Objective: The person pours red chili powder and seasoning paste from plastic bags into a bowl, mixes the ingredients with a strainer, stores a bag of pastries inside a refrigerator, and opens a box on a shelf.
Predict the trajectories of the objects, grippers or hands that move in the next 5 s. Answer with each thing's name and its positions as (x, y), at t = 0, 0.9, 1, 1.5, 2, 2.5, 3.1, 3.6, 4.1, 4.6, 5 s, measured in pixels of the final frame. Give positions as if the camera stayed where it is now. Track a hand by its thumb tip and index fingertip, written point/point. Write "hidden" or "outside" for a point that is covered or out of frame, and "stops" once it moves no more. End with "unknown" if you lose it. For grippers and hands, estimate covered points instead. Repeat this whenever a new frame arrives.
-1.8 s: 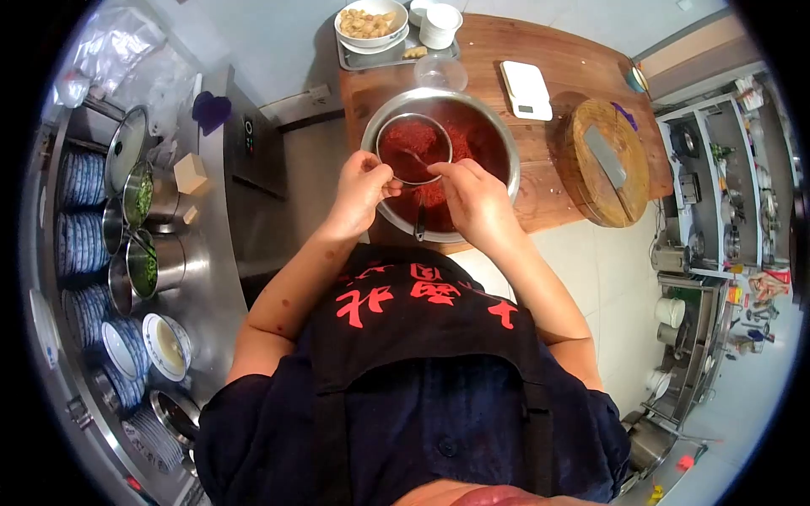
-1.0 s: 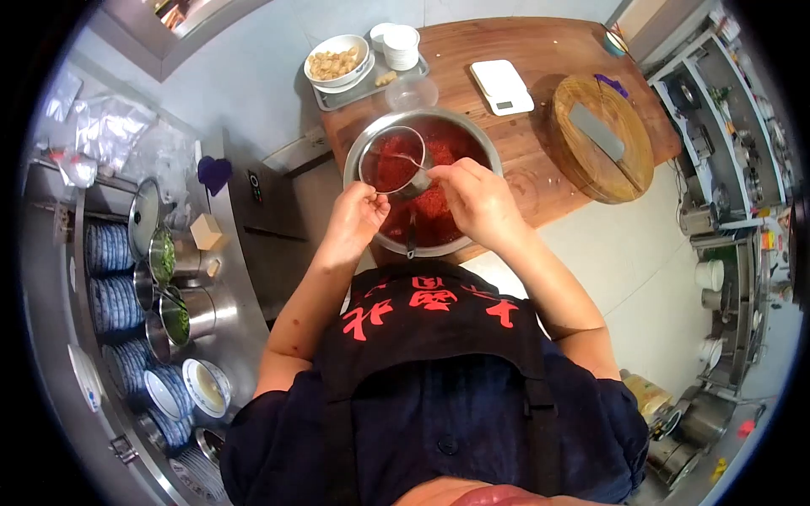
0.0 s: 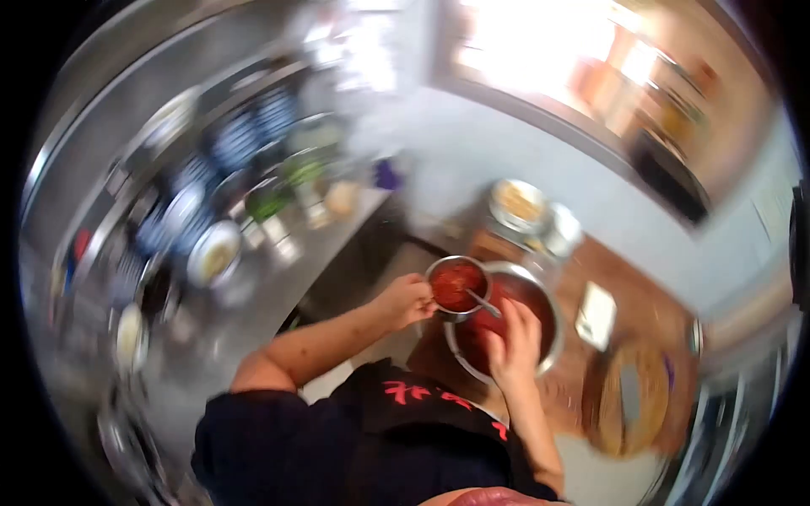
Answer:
small steel cup of chili paste: (457, 285) (88, 197) (86, 207) hidden hidden hidden hidden hidden hidden hidden hidden
left hand: (431, 292)/(430, 288) (84, 194)/(91, 187) (86, 202)/(85, 197) (98, 198)/(98, 198) (380, 271)/(365, 276) (560, 442)/(574, 442) outside (682, 502)/outside (712, 480)/(708, 485) (719, 416)/(719, 418) (738, 382)/(737, 383)
right hand: (495, 334)/(508, 306) (348, 306)/(339, 292) (345, 313)/(337, 298) (475, 369)/(478, 356) (489, 359)/(491, 363) (540, 435)/(568, 416) outside outside unknown

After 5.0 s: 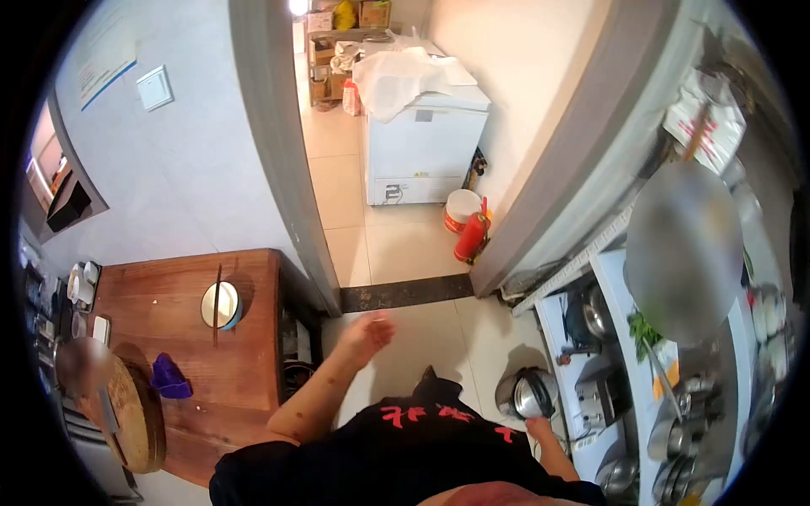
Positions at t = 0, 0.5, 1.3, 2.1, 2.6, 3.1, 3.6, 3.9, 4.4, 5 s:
wooden rolling pin with black cord: hidden hidden hidden hidden (309, 13) (309, 13) (309, 13) (310, 13) (313, 11) (322, 3)
left hand: (376, 314)/(386, 316) (325, 211)/(333, 211) (291, 127)/(293, 129) (283, 61)/(286, 63) (262, 68)/(264, 70) (290, 32)/(293, 33) (299, 17)/(302, 20) (307, 11)/(309, 12) (312, 12)/(315, 12) (316, 23)/(319, 23)
right hand: (527, 422)/(529, 425) (408, 183)/(403, 184) (324, 59)/(319, 59) (314, 35)/(311, 34) (296, 28)/(294, 26) (317, 12)/(319, 10) (314, 10)/(318, 5) (315, 12)/(318, 9) (315, 8)/(316, 6) (327, 8)/(328, 5)

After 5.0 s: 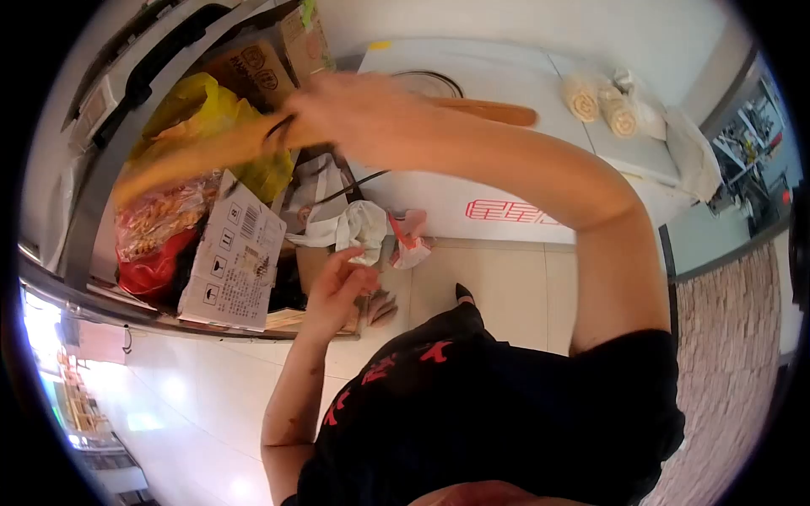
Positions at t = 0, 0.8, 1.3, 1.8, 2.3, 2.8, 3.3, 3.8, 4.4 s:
wooden rolling pin with black cord: (323, 121) (513, 69) (504, 94) stops
clear plastic bag of twisted pastries: (162, 209) (162, 209) (162, 209) (162, 209) (149, 221) (153, 222) (148, 224) (148, 242) (170, 230)
left hand: (359, 272)/(361, 251) (358, 228)/(347, 218) (203, 281)/(177, 265) (196, 280)/(181, 275) (195, 283)/(182, 281) (194, 285)/(182, 281) (192, 284)/(180, 281) stops
right hand: (339, 131)/(307, 107) (529, 88)/(530, 87) (518, 78)/(513, 71) (192, 231)/(166, 209) (191, 226)/(164, 205) (186, 235)/(166, 206) (166, 198)/(130, 197) (174, 236)/(142, 208) (183, 174)/(193, 165)

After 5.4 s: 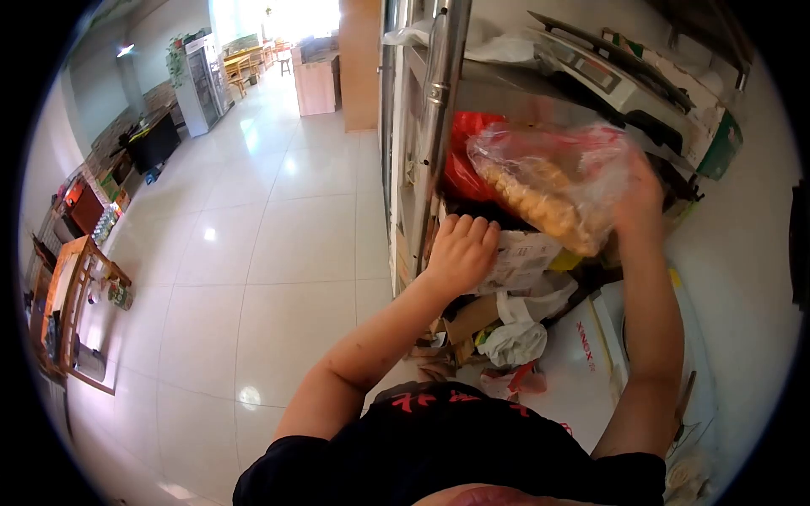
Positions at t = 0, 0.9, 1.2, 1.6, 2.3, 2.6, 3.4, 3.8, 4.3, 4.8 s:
clear plastic bag of twisted pastries: (551, 190) (717, 358) (691, 406) outside outside outside outside hidden hidden hidden
left hand: (488, 242)/(491, 226) (577, 315)/(577, 271) (631, 381)/(616, 343) outside unknown
right hand: (630, 149)/(612, 136) (713, 316)/(696, 304) (687, 377)/(669, 377) (608, 464)/(602, 453) outside/(371, 505) outside/(288, 502) outside unknown

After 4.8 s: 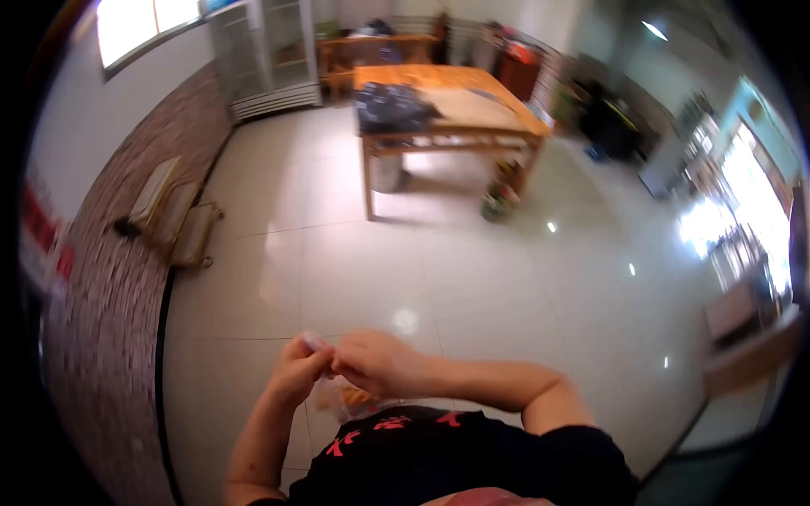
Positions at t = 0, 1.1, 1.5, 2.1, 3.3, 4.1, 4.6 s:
clear plastic bag of twisted pastries: (351, 397) (290, 96) (254, 91) (260, 67) (254, 58) (243, 66) (256, 60)
glass refrigerator door: (289, 43) (289, 43) (289, 43) (289, 43) (289, 43) (286, 42) (305, 40)
left hand: (328, 348)/(326, 351) (271, 98)/(269, 96) (243, 95)/(240, 95) (253, 69)/(251, 70) (246, 66)/(246, 66) (241, 67)/(242, 67) (256, 59)/(256, 59)
right hand: (341, 370)/(345, 366) (277, 99)/(275, 100) (279, 82)/(278, 82) (253, 66)/(253, 68) (243, 57)/(243, 58) (260, 42)/(261, 43) (273, 45)/(276, 45)

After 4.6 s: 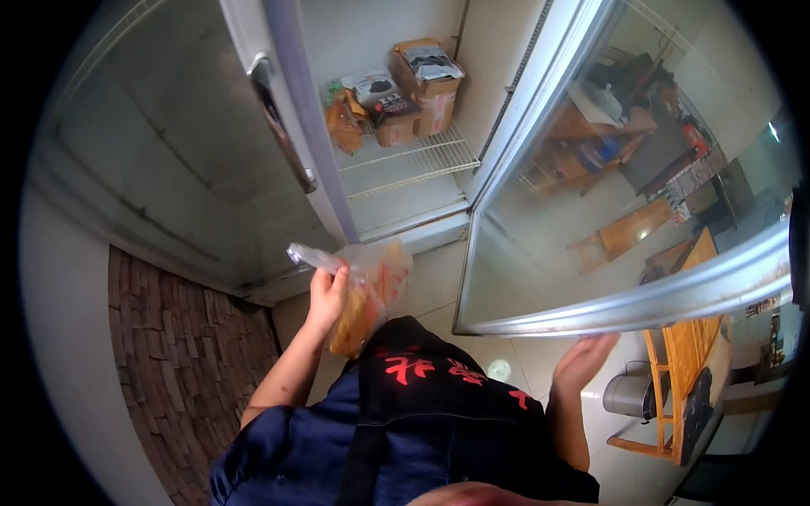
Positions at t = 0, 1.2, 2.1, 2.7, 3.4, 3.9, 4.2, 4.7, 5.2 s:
clear plastic bag of twisted pastries: (367, 297) (410, 82) (407, 88) hidden hidden hidden hidden hidden hidden
glass refrigerator door: (614, 190) (614, 206) (625, 219) (628, 241) (628, 241) hidden hidden hidden hidden
left hand: (345, 269)/(345, 267) (399, 54)/(393, 53) (372, 279)/(369, 268) (405, 331)/(408, 325) (531, 424)/(526, 421) (611, 442)/(608, 437) (639, 481)/(638, 478) (639, 483)/(637, 481) outside
right hand: (607, 333)/(608, 316) (665, 305)/(668, 308) (660, 316)/(663, 306) (548, 388)/(561, 377) outside outside outside outside outside

